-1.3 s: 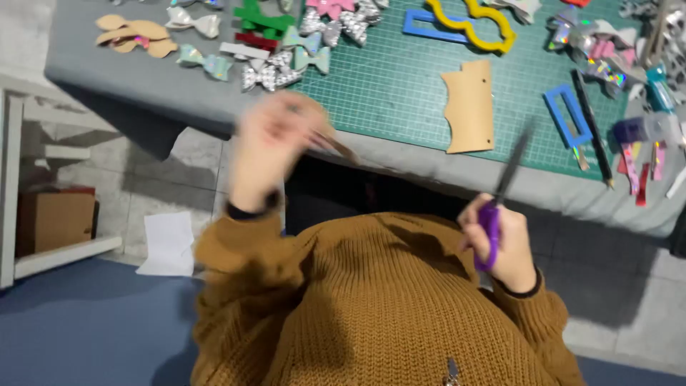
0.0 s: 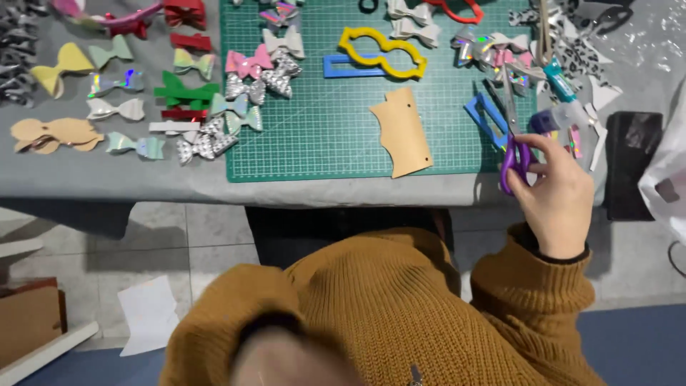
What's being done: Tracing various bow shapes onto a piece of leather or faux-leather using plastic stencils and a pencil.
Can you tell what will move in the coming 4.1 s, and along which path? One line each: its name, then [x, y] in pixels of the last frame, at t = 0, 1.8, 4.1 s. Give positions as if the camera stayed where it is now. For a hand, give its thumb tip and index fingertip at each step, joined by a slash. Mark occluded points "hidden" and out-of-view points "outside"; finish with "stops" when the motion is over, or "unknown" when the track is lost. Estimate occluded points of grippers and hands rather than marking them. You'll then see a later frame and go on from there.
purple-handled scissors: [512, 137] [491, 142] [491, 142]
left hand: [233, 188]/[222, 186] [438, 147]/[412, 63] [425, 41]/[431, 11]
right hand: [510, 171]/[522, 143] [499, 15]/outside unknown

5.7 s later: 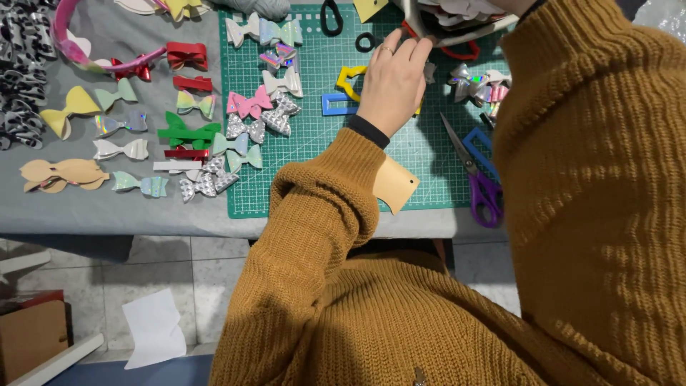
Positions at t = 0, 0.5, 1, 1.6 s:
gold bow-shaped stencil: hidden hidden [562, 12] [430, 149]
left hand: [417, 70]/[426, 41] [417, 71]/[427, 38] [413, 65]/[429, 31] [419, 63]/[429, 26]

